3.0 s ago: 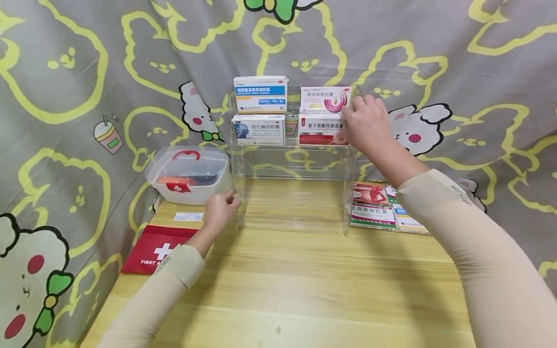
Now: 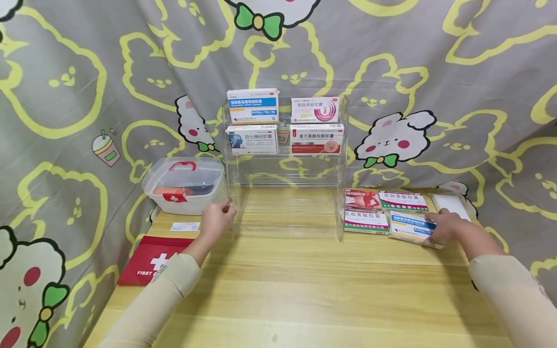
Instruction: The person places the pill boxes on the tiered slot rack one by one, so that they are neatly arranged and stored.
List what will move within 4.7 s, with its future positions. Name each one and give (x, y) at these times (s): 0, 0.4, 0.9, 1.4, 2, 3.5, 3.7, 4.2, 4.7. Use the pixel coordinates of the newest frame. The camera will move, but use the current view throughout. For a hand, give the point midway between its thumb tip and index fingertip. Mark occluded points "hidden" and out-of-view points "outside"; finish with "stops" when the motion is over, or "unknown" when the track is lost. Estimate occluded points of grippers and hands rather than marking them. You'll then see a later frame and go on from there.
blue and white pill box: (414, 228) (416, 229) (420, 224) (426, 179) (393, 146) (265, 153) (261, 159) (253, 167) (255, 166)
right hand: (429, 231) (432, 229) (444, 215) (456, 183) (423, 148) (282, 147) (278, 151) (271, 159) (271, 155)

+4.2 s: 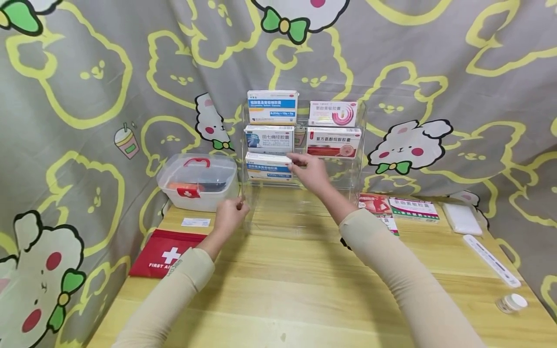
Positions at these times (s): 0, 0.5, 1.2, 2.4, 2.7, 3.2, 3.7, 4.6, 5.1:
white, magenta and green pill box: (388, 225) (388, 225) (388, 225) (388, 225) (388, 225) (372, 228) (374, 228) (375, 227) (380, 236)
right hand: (288, 159) (288, 156) (305, 156) (411, 196) (404, 208) (382, 224) (381, 224) (385, 231) (393, 239)

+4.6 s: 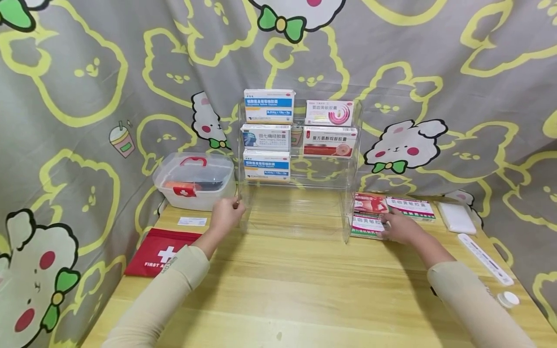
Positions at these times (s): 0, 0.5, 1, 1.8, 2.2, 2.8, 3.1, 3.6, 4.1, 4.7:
white, magenta and green pill box: (370, 226) (374, 234) (381, 227) (397, 188) (390, 162) (331, 155) (325, 157) (323, 163) (321, 167) (323, 168)
right hand: (381, 230) (388, 238) (404, 225) (429, 192) (424, 166) (357, 150) (347, 151) (344, 154) (342, 160) (346, 162)

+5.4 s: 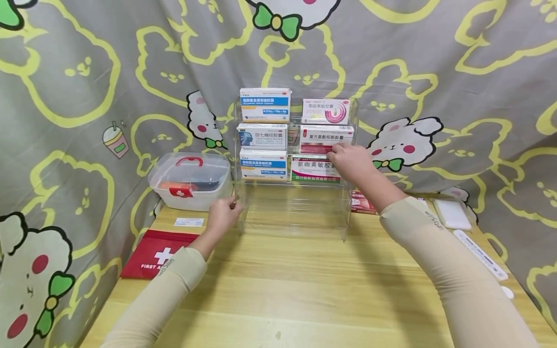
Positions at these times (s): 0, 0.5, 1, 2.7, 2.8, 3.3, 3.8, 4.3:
right hand: (336, 161) (339, 162) (337, 160) (422, 203) (419, 204) unknown

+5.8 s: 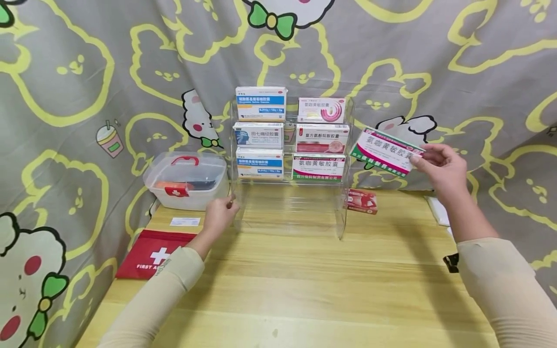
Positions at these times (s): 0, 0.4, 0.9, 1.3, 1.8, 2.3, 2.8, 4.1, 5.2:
white, magenta and green pill box: (386, 153) (340, 155) (288, 173) (272, 186) (262, 194) stops
right hand: (419, 154) (371, 152) (312, 166) (291, 180) (282, 189) (281, 187) (281, 185) (376, 159) (370, 201)

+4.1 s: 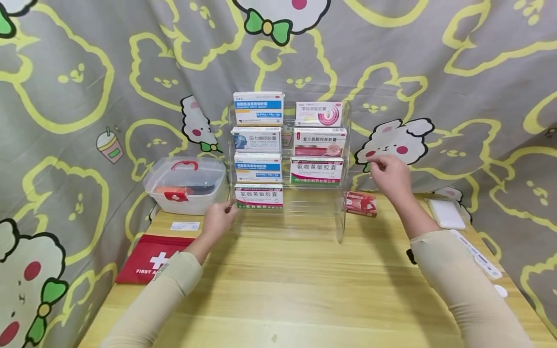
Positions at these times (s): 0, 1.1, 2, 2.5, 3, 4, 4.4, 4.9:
red pill box: (361, 204) (360, 203) (363, 208) (381, 205) (385, 192) (322, 175) (314, 185) (312, 195)
right hand: (374, 162) (369, 204) (375, 210) (401, 202) (407, 189) (343, 166) (329, 176) (324, 186)

